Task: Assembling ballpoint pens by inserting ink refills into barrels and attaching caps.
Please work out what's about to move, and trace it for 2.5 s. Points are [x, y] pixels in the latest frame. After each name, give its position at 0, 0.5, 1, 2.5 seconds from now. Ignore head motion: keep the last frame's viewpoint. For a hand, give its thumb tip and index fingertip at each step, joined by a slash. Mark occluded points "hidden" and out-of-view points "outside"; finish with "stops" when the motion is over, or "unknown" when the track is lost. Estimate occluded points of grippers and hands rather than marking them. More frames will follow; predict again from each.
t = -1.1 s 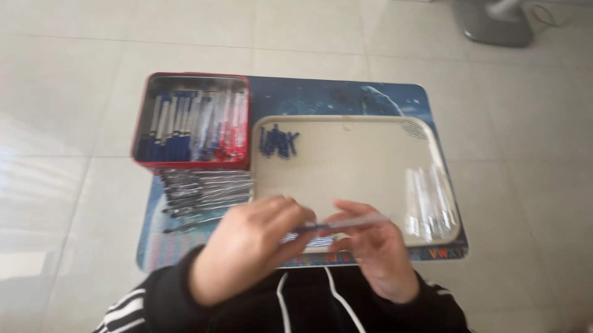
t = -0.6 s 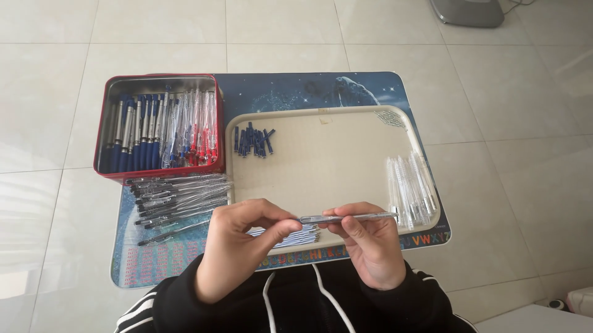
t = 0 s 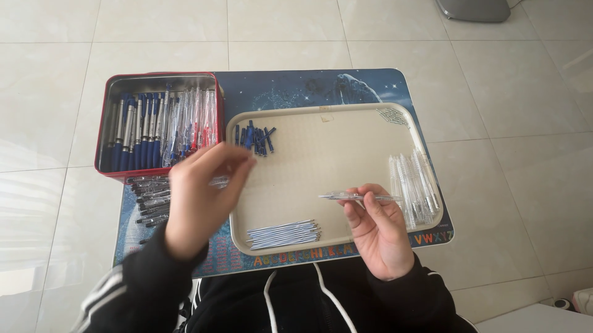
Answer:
clear pen barrel: [363, 197] [365, 206] [467, 187] [425, 152]
thin ink refill: [358, 197] [354, 206] [290, 216] [277, 214]
left hand: [249, 164]/[248, 166] [304, 208]/[312, 194] [281, 224]/[291, 228] [268, 219]/[273, 208]
right hand: [367, 198]/[359, 192] [350, 207]/[343, 201] [446, 184]/[422, 194] [435, 166]/[431, 161]

